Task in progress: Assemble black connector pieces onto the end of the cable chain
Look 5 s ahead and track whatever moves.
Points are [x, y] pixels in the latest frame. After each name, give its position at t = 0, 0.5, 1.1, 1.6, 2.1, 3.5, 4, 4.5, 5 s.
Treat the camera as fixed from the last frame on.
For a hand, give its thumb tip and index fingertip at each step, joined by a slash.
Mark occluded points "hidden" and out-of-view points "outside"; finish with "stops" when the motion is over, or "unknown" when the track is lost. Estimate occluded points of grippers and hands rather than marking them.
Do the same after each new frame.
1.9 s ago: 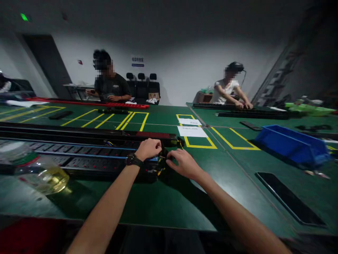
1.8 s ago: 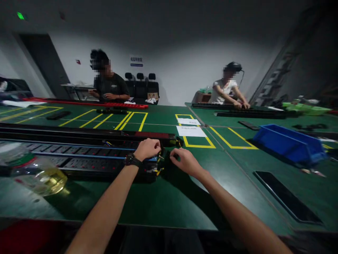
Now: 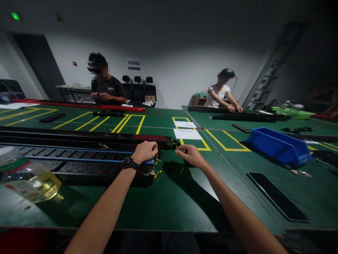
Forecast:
black connector module: [189, 163] [189, 163] [189, 163] [189, 163] [189, 163] [189, 163] [199, 160] hidden hidden
black connector module: hidden hidden hidden [161, 153] [162, 153] [189, 157] [189, 160] stops
short yellow-green wire: hidden [156, 159] [159, 157] hidden hidden [180, 162] stops
left hand: [155, 148]/[156, 150] [154, 142]/[154, 144] [154, 142]/[154, 145] [156, 148]/[158, 149] [157, 149]/[157, 151] [153, 148]/[154, 149] stops
right hand: [176, 151]/[176, 152] [160, 159]/[159, 160] [163, 153]/[163, 155] [167, 154]/[164, 143] [164, 153]/[160, 152] [196, 160]/[189, 153] [199, 158]/[197, 156] [182, 141]/[181, 143] [176, 146]/[179, 149]

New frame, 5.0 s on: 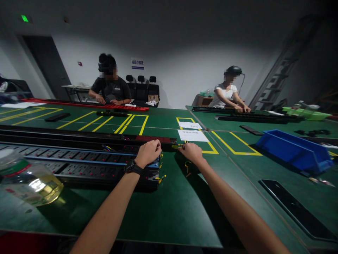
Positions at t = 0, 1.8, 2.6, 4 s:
short yellow-green wire: [179, 147] [200, 178] stops

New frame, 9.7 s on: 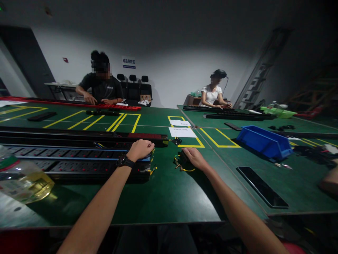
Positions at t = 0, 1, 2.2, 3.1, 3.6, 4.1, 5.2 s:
black connector module: [189, 157] [188, 155] [191, 154] [189, 150] stops

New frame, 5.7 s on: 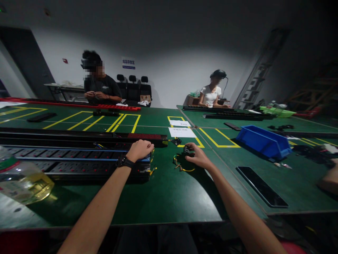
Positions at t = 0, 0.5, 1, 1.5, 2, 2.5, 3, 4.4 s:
black connector module: [190, 151] [190, 151] [189, 151] [189, 151] [189, 151] [189, 151] [188, 152] [197, 153]
right hand: [186, 157]/[185, 147] [186, 157]/[185, 146] [186, 156]/[184, 146] [185, 157]/[184, 145] [185, 157]/[183, 145] [185, 157]/[184, 146] [185, 158]/[183, 149] [192, 158]/[191, 151]

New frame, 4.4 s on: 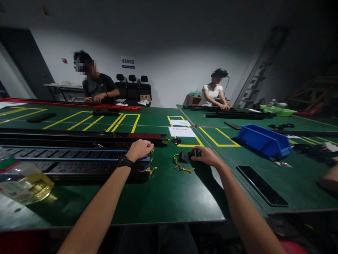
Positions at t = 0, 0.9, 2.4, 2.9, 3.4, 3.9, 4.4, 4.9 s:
black connector module: [196, 152] [196, 152] [191, 149] [189, 149] stops
right hand: [192, 157]/[191, 150] [191, 156]/[190, 151] [186, 156]/[184, 145] stops

